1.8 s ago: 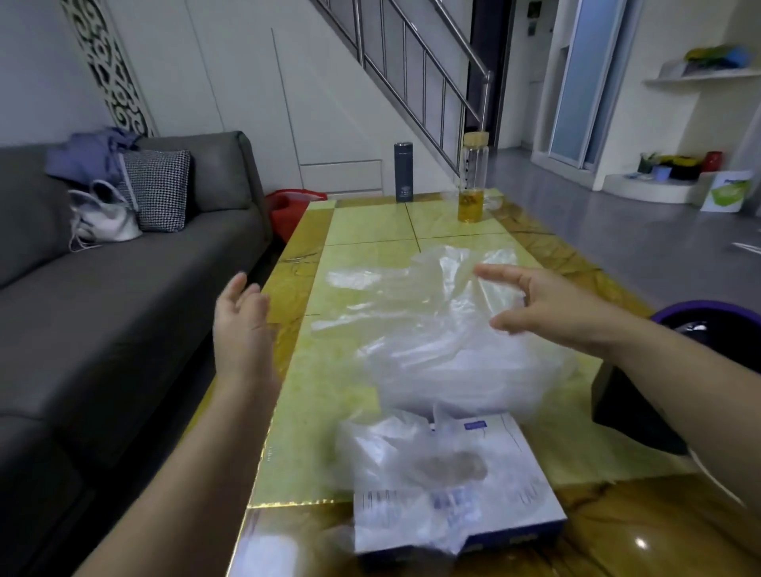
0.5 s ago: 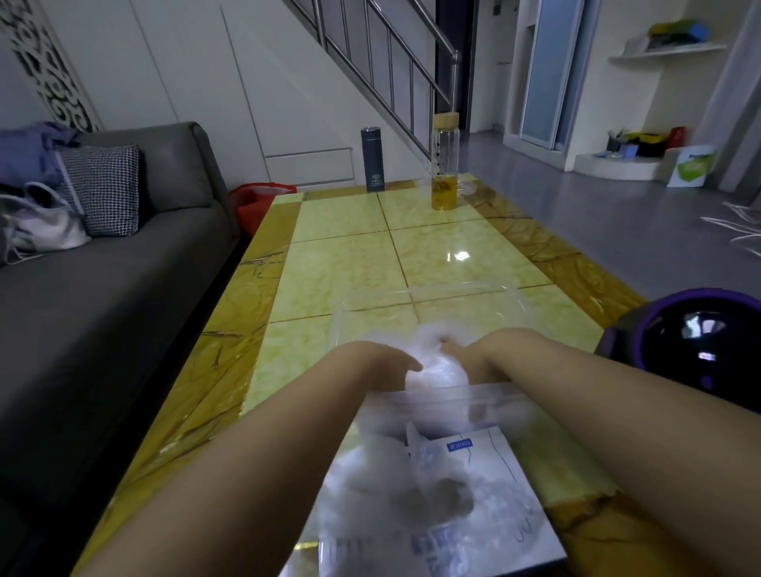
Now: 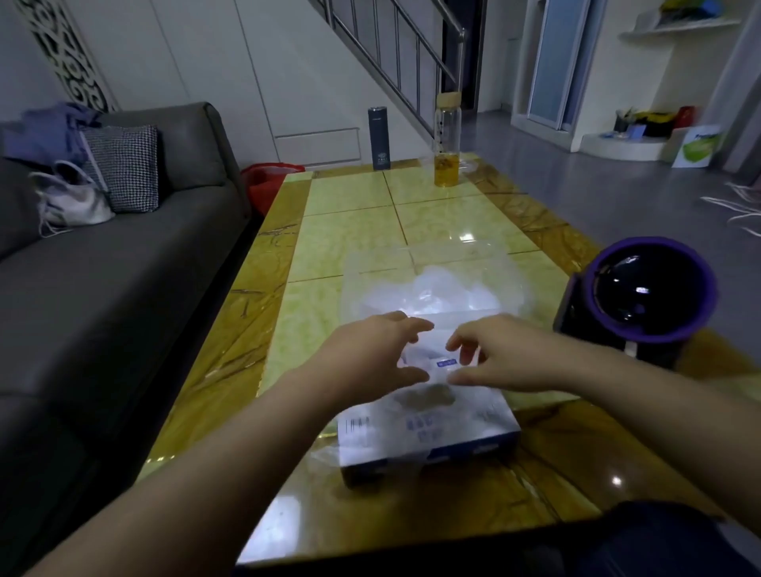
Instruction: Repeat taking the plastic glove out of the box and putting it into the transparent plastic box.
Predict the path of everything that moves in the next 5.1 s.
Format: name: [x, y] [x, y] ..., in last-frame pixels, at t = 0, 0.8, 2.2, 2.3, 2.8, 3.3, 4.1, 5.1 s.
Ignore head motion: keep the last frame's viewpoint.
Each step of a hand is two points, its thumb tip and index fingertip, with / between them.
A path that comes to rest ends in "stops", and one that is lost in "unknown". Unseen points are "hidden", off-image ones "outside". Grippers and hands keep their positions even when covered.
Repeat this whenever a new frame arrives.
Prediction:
clear plastic glove: [416, 399] [443, 374] [398, 306] [400, 303] [421, 276] [439, 296] [427, 298] [435, 291]
clear plastic glove: hidden hidden [366, 395] [366, 395] [366, 395] [366, 395] [366, 395] [385, 369]
left hand: [429, 369]/[435, 326] [413, 411]/[408, 352] [337, 256]/[342, 270] [339, 255]/[344, 269] [373, 234]/[387, 221] [420, 316]/[421, 304] [411, 299]/[426, 275] [380, 323]/[380, 331]
right hand: [440, 379]/[442, 355] [454, 321]/[456, 330] [420, 300]/[404, 283] [418, 304]/[391, 269] [461, 268]/[451, 235] [465, 261]/[445, 254] [440, 320]/[424, 288] [415, 381]/[411, 353]

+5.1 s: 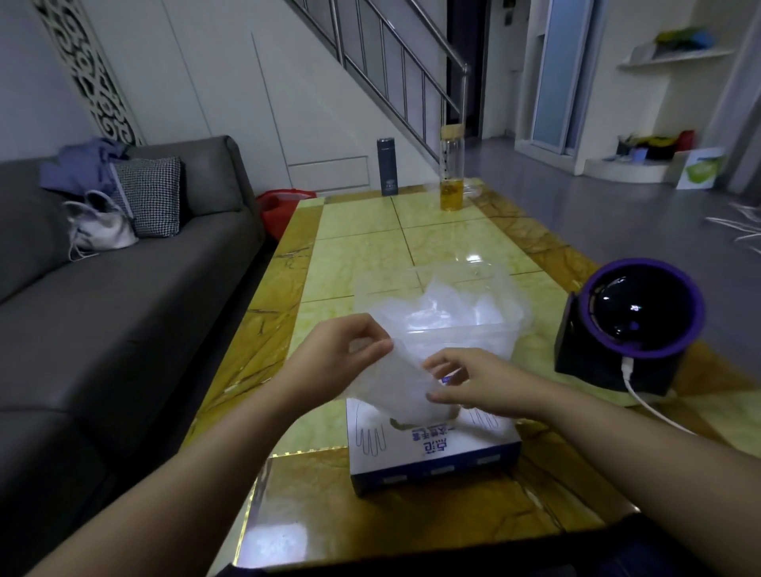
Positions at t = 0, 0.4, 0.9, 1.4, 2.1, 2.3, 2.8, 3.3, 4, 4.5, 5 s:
clear plastic glove: [395, 383] [400, 369] [419, 334] [430, 304] [424, 280] [413, 285] [387, 331] [417, 271] [409, 308] [445, 303] [444, 318]
left hand: [390, 339]/[390, 346] [367, 332]/[355, 356] [417, 405]/[412, 353] [398, 286]/[365, 255] [421, 280]/[412, 239] [386, 238]/[404, 253] [360, 264]/[382, 291] [461, 344]/[456, 266] [383, 263]/[388, 266] [441, 282]/[452, 264] [428, 340]/[441, 314]
right hand: [422, 394]/[419, 367] [426, 344]/[426, 356] [450, 285]/[447, 306] [464, 269]/[458, 279] [440, 250]/[441, 224] [466, 234]/[471, 216] [411, 251]/[427, 190] [413, 230]/[394, 245] [446, 255]/[448, 224] [471, 282]/[465, 258] [454, 334]/[432, 282]

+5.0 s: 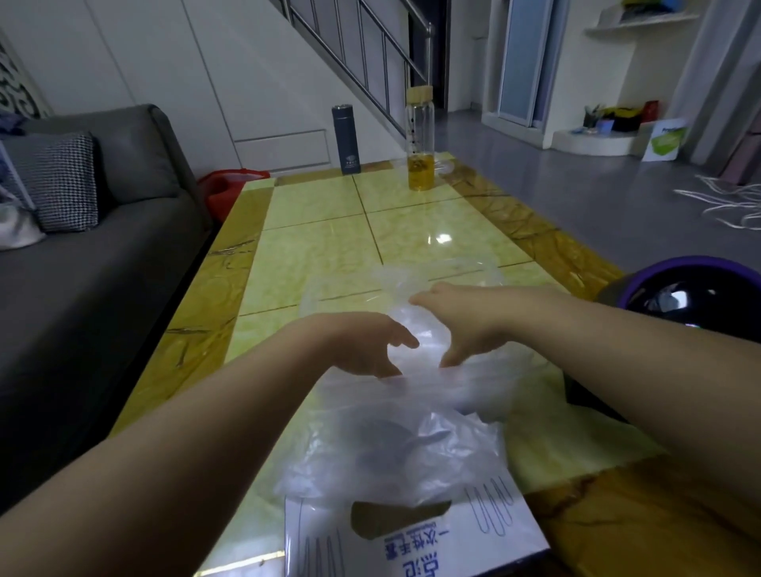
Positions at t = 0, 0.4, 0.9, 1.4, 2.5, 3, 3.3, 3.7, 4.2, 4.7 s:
clear plastic glove: [422, 339] [411, 355] [415, 338] [415, 338] hidden hidden hidden hidden hidden hidden
clear plastic glove: [398, 456] [398, 456] [398, 456] [425, 467] [379, 475] [361, 464] [369, 473] [360, 446] [227, 385] [311, 419]
clear plastic glove: hidden hidden hidden hidden hidden hidden hidden hidden [368, 493] [399, 494]
left hand: [403, 377]/[418, 333] [401, 361]/[386, 347] [394, 311]/[409, 290] [422, 448]/[422, 436] [341, 451]/[342, 469] [290, 433]/[289, 449] [324, 448]/[329, 458] [262, 430]/[273, 435] [157, 430]/[178, 430] [264, 401]/[261, 414]
right hand: [437, 365]/[404, 292] [447, 390]/[410, 319] [417, 315]/[427, 319] [447, 477]/[443, 413] [400, 482]/[418, 498] [433, 459]/[457, 451] [393, 527]/[383, 436] [418, 445]/[434, 454] [370, 528]/[368, 542] [273, 423]/[312, 274]

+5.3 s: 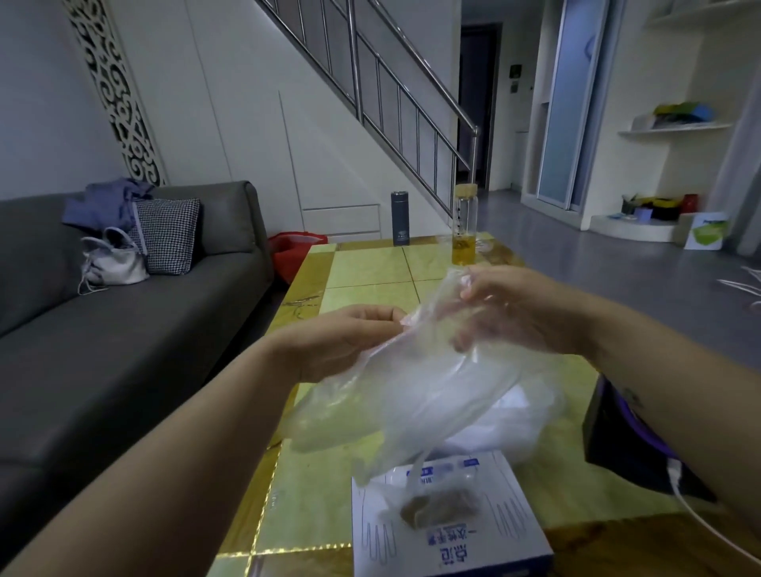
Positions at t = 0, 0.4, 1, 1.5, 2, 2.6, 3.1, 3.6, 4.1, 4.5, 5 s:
clear plastic glove: [410, 381] [415, 362] [459, 366] [453, 395] [453, 386] [464, 396] hidden hidden hidden hidden hidden
clear plastic glove: [438, 500] [438, 500] [438, 500] [438, 500] [438, 500] [435, 494] [434, 443] [446, 429] [474, 423] [417, 445] [453, 483]
left hand: [414, 339]/[415, 342] [405, 314]/[400, 313] [450, 400]/[448, 383] [426, 412]/[445, 403] [443, 385]/[450, 362] [420, 442]/[414, 458] [378, 374]/[388, 367] [309, 371]/[312, 352] [447, 420]/[446, 426] [402, 394]/[429, 424] [371, 394]/[385, 412]
right hand: [450, 294]/[450, 310] [448, 329]/[446, 266] [488, 376]/[488, 362] [478, 430]/[443, 364] [464, 408]/[448, 371] [444, 485]/[430, 446] [455, 426]/[441, 428] [487, 377]/[489, 369] [502, 381]/[502, 386] [456, 425]/[470, 321] [468, 356]/[469, 365]

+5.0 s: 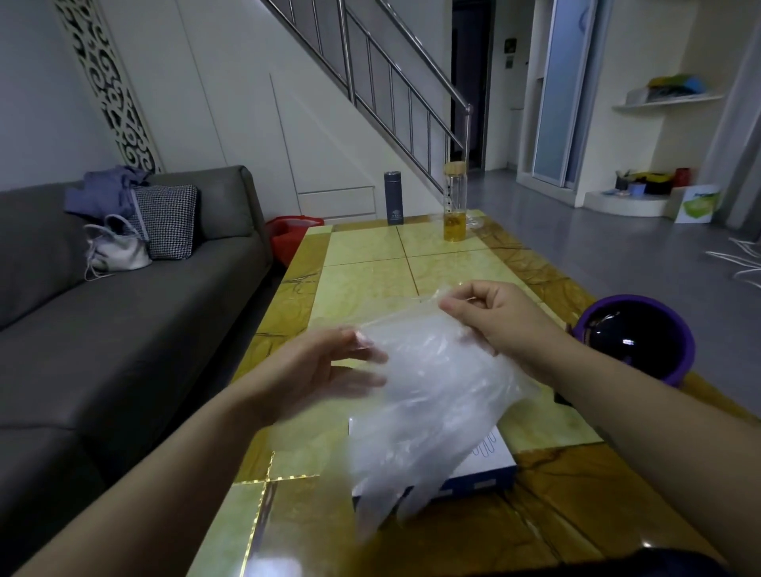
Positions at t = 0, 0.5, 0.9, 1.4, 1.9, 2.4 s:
clear plastic glove: [428, 399] [435, 369] [448, 323] [448, 325] [442, 353] [439, 353]
left hand: [361, 333]/[373, 348] [368, 356]/[373, 346] [400, 308]/[408, 289] [434, 340]/[436, 341] [428, 356]/[414, 352] [428, 360]/[432, 338]
right hand: [442, 301]/[442, 309] [464, 289]/[463, 300] [491, 273]/[490, 283] [475, 286]/[482, 271] [459, 382]/[437, 332] [453, 383]/[438, 346]

